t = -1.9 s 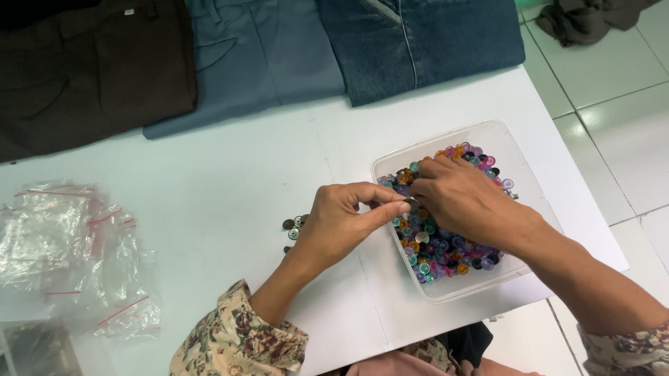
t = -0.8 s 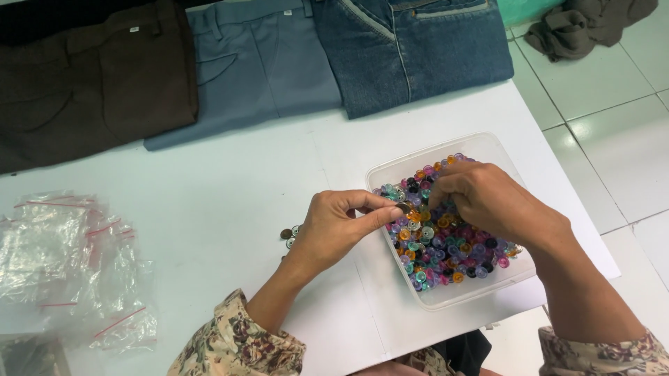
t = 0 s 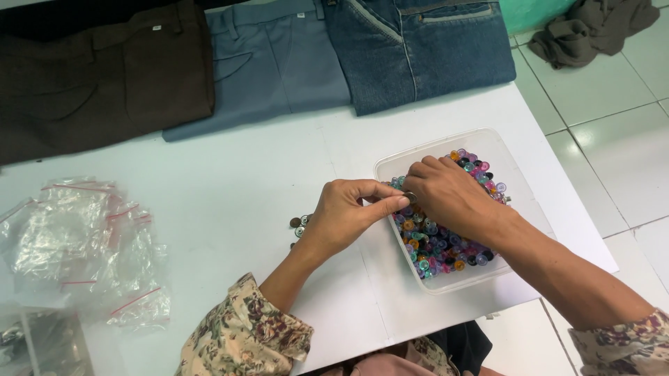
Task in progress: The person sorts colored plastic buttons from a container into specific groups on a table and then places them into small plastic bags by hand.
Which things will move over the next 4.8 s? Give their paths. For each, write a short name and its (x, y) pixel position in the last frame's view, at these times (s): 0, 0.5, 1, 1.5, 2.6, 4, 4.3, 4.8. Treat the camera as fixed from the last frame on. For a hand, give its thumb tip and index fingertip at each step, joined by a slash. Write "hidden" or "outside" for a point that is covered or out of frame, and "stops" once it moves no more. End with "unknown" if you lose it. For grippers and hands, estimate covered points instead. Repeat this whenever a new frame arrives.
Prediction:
small clear zip bag with red seal: hidden hidden hidden (103, 345) (147, 345) (254, 254) (248, 257) (245, 246)
dark metal button: (409, 195) (331, 220) (282, 242) hidden hidden hidden hidden hidden
left hand: (403, 199)/(404, 196) (327, 225)/(326, 231) (272, 248)/(273, 238) (121, 358)/(121, 344) (145, 320)/(167, 299) (280, 280)/(268, 223) (272, 281)/(264, 228) (266, 269)/(257, 220)
right hand: (417, 195)/(414, 193) (414, 205)/(406, 204) (309, 240)/(307, 231) (132, 285)/(124, 271) outside (275, 268)/(270, 266) (279, 260)/(261, 253) (304, 227)/(300, 217)

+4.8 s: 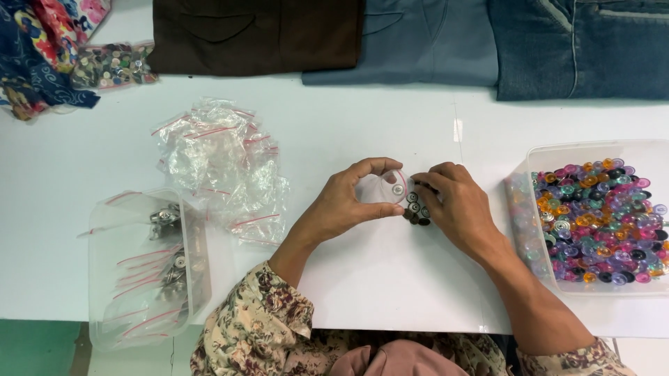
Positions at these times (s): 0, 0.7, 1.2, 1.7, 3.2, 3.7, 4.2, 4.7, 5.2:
round metal button: hidden (420, 190) (420, 190) (420, 190) (420, 190) (423, 190) (429, 180) hidden hidden
right hand: (423, 190)/(420, 180) (424, 177)/(420, 166) (419, 187)/(415, 182) (435, 175)/(431, 163) (436, 185)/(437, 181) (428, 190)/(425, 177) (432, 181)/(431, 174) (424, 199)/(419, 188) (417, 185)/(416, 173)

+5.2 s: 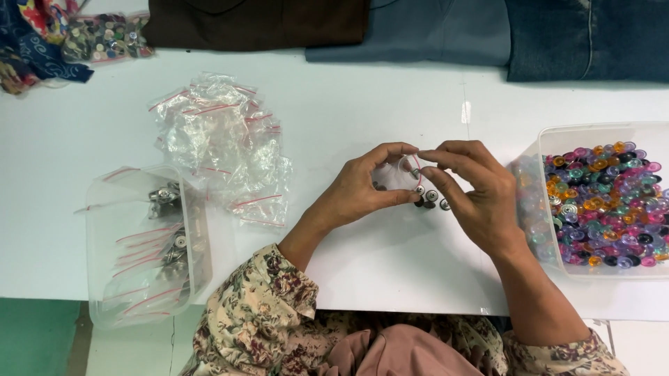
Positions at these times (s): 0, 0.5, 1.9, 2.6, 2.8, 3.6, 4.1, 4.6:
small clear zip bag with red seal: (397, 174) (395, 170) (399, 177) (398, 176) (398, 173) (392, 161) (398, 167) (398, 174)
round metal button: (432, 195) (432, 195) (432, 195) (432, 195) (432, 195) (426, 202) (421, 209) (426, 165)
dark metal button: (430, 205) (430, 205) (430, 205) (438, 172) hidden hidden hidden hidden
left hand: (417, 202)/(414, 151) (411, 197)/(408, 146) (419, 207)/(418, 155) (416, 204)/(416, 153) (416, 201)/(415, 148) (413, 184)/(402, 133) (417, 193)/(410, 141) (421, 198)/(416, 151)
right hand: (425, 165)/(425, 152) (418, 201)/(418, 191) (431, 172)/(431, 161) (437, 180)/(439, 165) (443, 172)/(443, 157) (435, 202)/(428, 197) (430, 212)/(422, 206) (433, 170)/(429, 159)

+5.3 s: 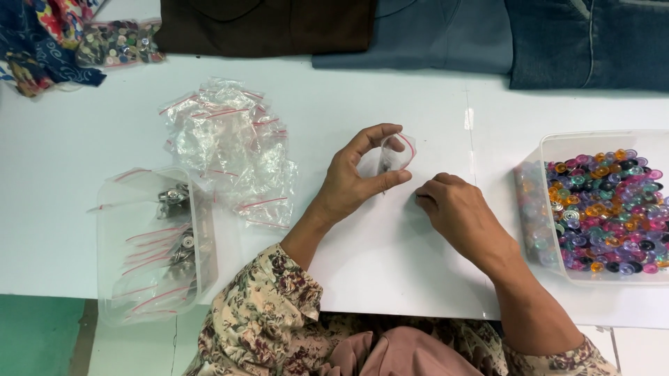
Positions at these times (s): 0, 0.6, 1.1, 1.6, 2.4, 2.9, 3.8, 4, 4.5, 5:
small clear zip bag with red seal: (394, 158) (405, 170) (393, 174) (420, 147) (413, 154) (419, 166) (430, 155) (429, 157) (427, 164) (427, 169)
left hand: (408, 177)/(398, 129) (414, 182)/(420, 143) (378, 147)/(421, 146) (392, 155)/(397, 131) (404, 169)/(398, 161) (409, 174)/(399, 170) (414, 185)/(410, 170) (411, 184)/(409, 170) (416, 194)/(413, 179) (421, 186)/(419, 171)
right hand: (427, 198)/(423, 195) (443, 163)/(441, 150) (396, 193)/(405, 183) (430, 159)/(433, 152) (417, 171)/(418, 169) (409, 176)/(411, 171) (437, 156)/(437, 158) (418, 168)/(420, 169) (421, 168)/(425, 149) (425, 166)/(426, 158)

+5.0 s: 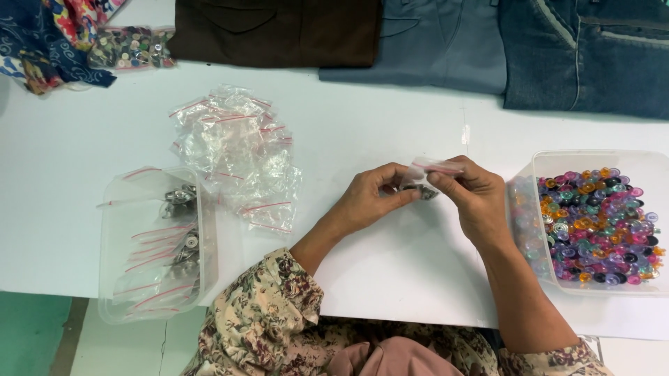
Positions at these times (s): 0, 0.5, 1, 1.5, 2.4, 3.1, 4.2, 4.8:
small clear zip bag with red seal: (428, 179) (425, 181) (424, 175) (421, 177) (384, 196) (239, 238) hidden hidden
left hand: (422, 194)/(420, 181) (416, 183)/(410, 187) (417, 187)/(415, 189) (415, 180)/(412, 185) (383, 199)/(383, 197) (119, 224)/(100, 197) (207, 235)/(197, 214) (573, 297)/(577, 289)
right hand: (426, 176)/(427, 168) (423, 176)/(421, 171) (432, 169)/(429, 168) (433, 171)/(433, 168) (407, 195)/(404, 187) (265, 223)/(259, 221) (227, 202)/(205, 165) (658, 292)/(620, 271)

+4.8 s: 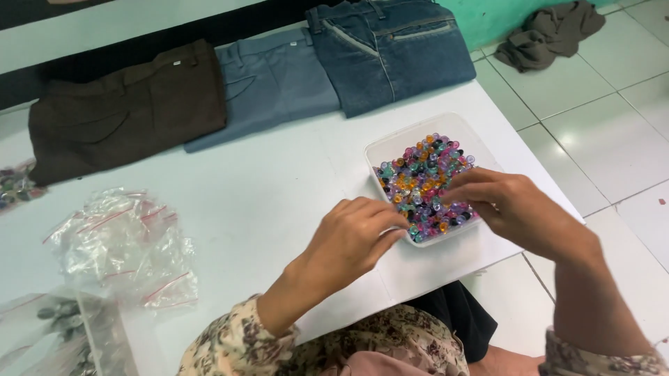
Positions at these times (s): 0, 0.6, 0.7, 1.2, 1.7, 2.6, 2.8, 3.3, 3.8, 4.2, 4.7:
left hand: (403, 235)/(405, 228) (402, 176)/(404, 169) (402, 176)/(404, 170) (418, 215)/(409, 166) (402, 176)/(418, 155) (436, 198)/(439, 186) (445, 209)/(437, 199) (427, 187)/(424, 184) (411, 188)/(417, 179) (417, 193)/(418, 186) (412, 189)/(421, 176)
right hand: (469, 204)/(440, 200) (471, 159)/(434, 155) (475, 164)/(445, 155) (455, 195)/(437, 168) (444, 178)/(428, 157) (453, 201)/(452, 209) (460, 206)/(465, 213) (446, 188)/(436, 181) (458, 164)/(448, 154) (448, 190)/(442, 183) (453, 197)/(437, 193)

